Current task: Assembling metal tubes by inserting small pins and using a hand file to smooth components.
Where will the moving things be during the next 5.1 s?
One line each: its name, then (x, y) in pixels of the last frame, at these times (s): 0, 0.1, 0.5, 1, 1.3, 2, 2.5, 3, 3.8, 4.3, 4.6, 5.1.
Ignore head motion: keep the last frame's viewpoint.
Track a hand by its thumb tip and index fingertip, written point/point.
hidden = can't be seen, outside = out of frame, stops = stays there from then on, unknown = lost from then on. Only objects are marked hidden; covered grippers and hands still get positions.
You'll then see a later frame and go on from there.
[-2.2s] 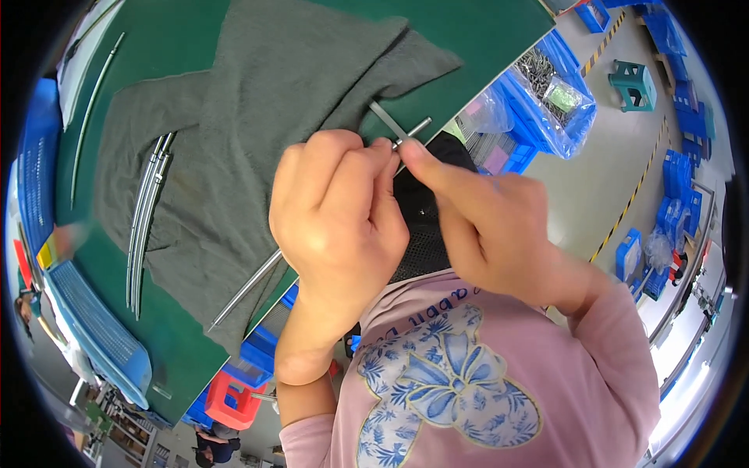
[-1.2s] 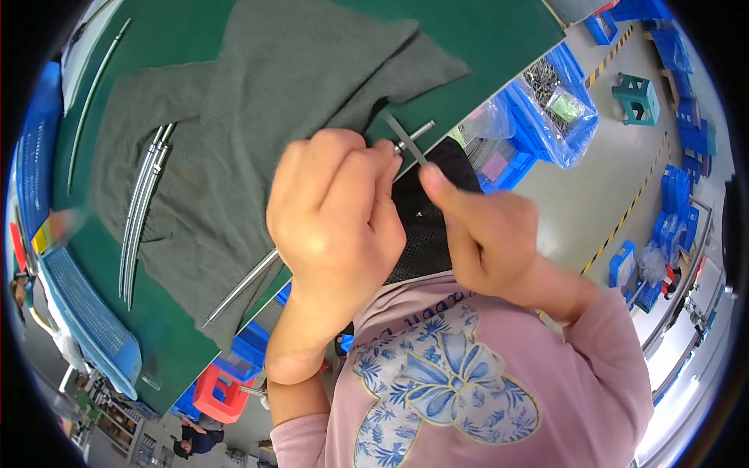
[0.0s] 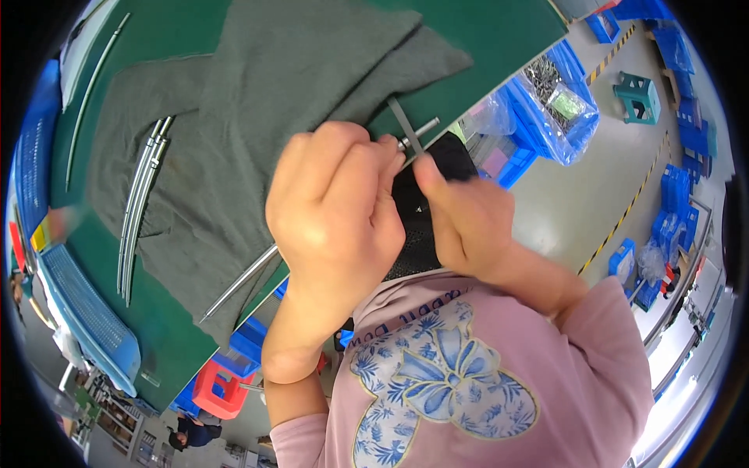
flat metal hand file: (411, 137) (418, 150) (397, 120) (391, 121) (497, 123) (426, 95) (442, 73) (435, 76) (503, 20) (493, 22) (441, 26) (347, 3)
metal tube with pin end: (320, 211) (321, 208) (319, 205) (318, 206) (318, 208) (321, 203) (320, 207) (257, 213) (154, 227) (100, 135) (87, 112) (87, 112)
metal tube with pin end: hidden hidden hidden hidden hidden hidden hidden hidden hidden hidden (153, 221) (123, 227)
grey cloth: (252, 126) (252, 126) (252, 126) (252, 126) (252, 126) (252, 122) (255, 122) (255, 122) (204, 145) (221, 155) (221, 157) (219, 149)
right hand: (433, 188)/(412, 152) (437, 193)/(414, 156) (448, 191)/(414, 152) (452, 190)/(412, 151) (483, 166)/(485, 116) (415, 106)/(421, 96) (434, 128)/(434, 111) (423, 130)/(420, 115) (472, 62)/(462, 43) (453, 58)/(445, 44) (422, 62)/(421, 50) (366, 38)/(368, 16)

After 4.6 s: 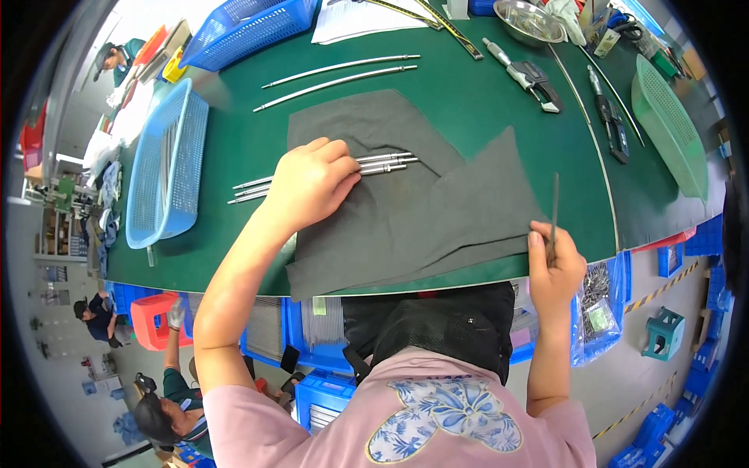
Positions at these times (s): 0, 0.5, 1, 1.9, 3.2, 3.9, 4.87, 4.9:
flat metal hand file: (554, 219) (521, 175) (531, 194) (497, 295) (502, 260) (502, 282) (501, 290) (503, 272)
metal tube with pin end: (318, 181) (310, 162) (418, 265) (431, 265) (435, 268) stops
grey cloth: (404, 197) (405, 191) (418, 196) (440, 197) stops
left hand: (352, 176)/(352, 172) (326, 157)/(328, 152) (455, 269)/(471, 259) (479, 266)/(486, 262) (487, 268)/(492, 267) stops
right hand: (532, 233)/(536, 226) (517, 201)/(524, 189) (533, 225)/(541, 206) (501, 331)/(503, 305) (493, 326)/(500, 282) (501, 327)/(500, 291) (495, 329)/(497, 294) (496, 322)/(498, 285)

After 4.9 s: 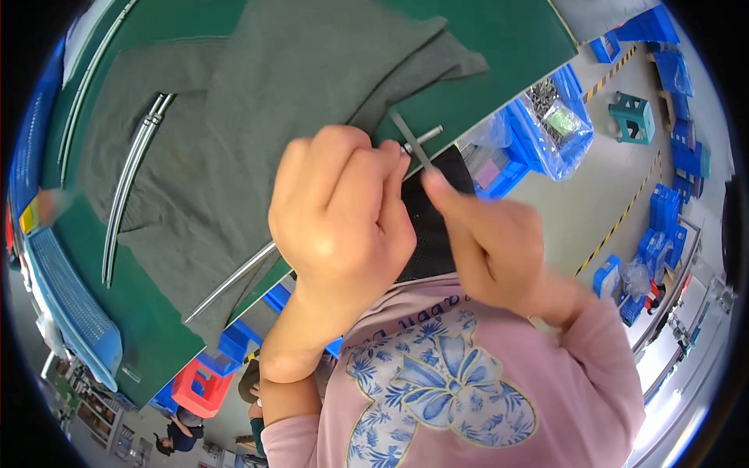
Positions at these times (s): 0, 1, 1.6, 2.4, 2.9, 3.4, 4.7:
flat metal hand file: (417, 147) (415, 169) (387, 115) (389, 126) (448, 132) (525, 79) (434, 145)
left hand: (387, 159)/(389, 158) (380, 163)/(381, 162) (380, 163)/(380, 163) (380, 163)/(379, 161) (371, 171)/(370, 164) (371, 169)/(369, 164) (377, 170)/(382, 161)
right hand: (447, 214)/(419, 173) (443, 211)/(414, 177) (424, 193)/(405, 158) (428, 197)/(407, 167) (449, 183)/(458, 132) (460, 108)/(472, 68) (466, 191)/(455, 144)

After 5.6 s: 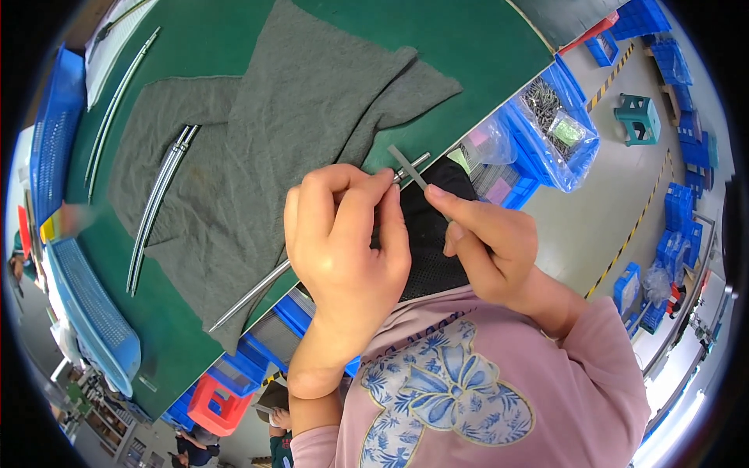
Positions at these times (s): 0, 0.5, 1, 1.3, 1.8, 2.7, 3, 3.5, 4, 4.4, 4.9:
flat metal hand file: (417, 177) (414, 174) (421, 181) (426, 186) (426, 184) (395, 142) (405, 155) (394, 148) (385, 140) (416, 190) (416, 186)
right hand: (457, 223)/(426, 187) (459, 219)/(425, 185) (470, 232)/(425, 183) (464, 237)/(424, 190) (453, 234)/(423, 192) (445, 218)/(410, 170) (460, 234)/(419, 182) (454, 223)/(414, 177) (431, 214)/(401, 174) (432, 222)/(408, 185) (434, 215)/(412, 188)

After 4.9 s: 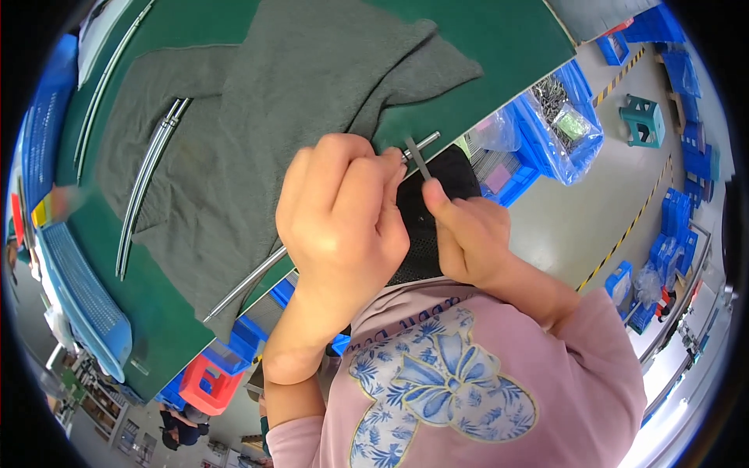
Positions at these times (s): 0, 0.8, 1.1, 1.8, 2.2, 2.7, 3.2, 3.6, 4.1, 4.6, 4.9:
flat metal hand file: (423, 168) (420, 166) (463, 158) (497, 85) (442, 158) (431, 162) (443, 176) (420, 146) (430, 163) (433, 176) (431, 164)
left hand: (386, 166)/(390, 164) (384, 169)/(389, 165) (375, 173)/(378, 169) (378, 173)/(383, 168) (389, 167)/(391, 165) (399, 168)/(399, 162) (403, 170)/(403, 163) (401, 169)/(401, 165) (398, 170)/(401, 167) stops
right hand: (439, 201)/(420, 171) (457, 215)/(431, 178) (469, 199)/(463, 166) (506, 145)/(504, 98) (473, 214)/(457, 174) (466, 222)/(441, 176) (478, 234)/(445, 187) (466, 236)/(435, 181) (466, 233)/(439, 187) (450, 226)/(431, 182) (450, 220)/(432, 177)

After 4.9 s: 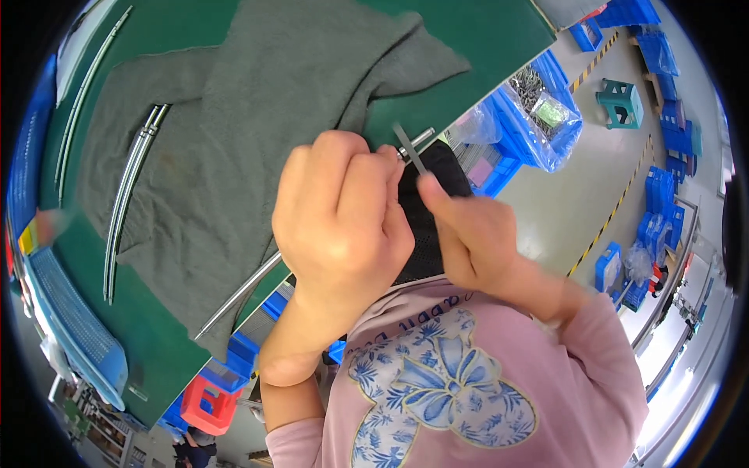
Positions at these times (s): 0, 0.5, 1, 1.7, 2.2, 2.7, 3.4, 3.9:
flat metal hand file: (415, 159) (428, 178) (430, 181) (389, 140) (413, 58) (417, 88) (430, 110) (361, 113)
metal tube with pin end: (315, 225) (314, 230) (316, 228) (314, 221) (309, 224) (258, 246) (296, 224) (299, 217)
left hand: (381, 168)/(387, 160) (382, 166)/(386, 162) (384, 167)/(387, 162) (371, 168)/(378, 162) (354, 174)/(356, 169) (284, 186)/(280, 186) (359, 160)/(358, 158) (351, 164)/(356, 160)
right hand: (440, 214)/(419, 172) (453, 214)/(427, 179) (464, 222)/(429, 179) (429, 206)/(405, 166) (422, 88)/(426, 63) (398, 105)/(420, 108) (407, 136)/(413, 130) (388, 130)/(400, 129)

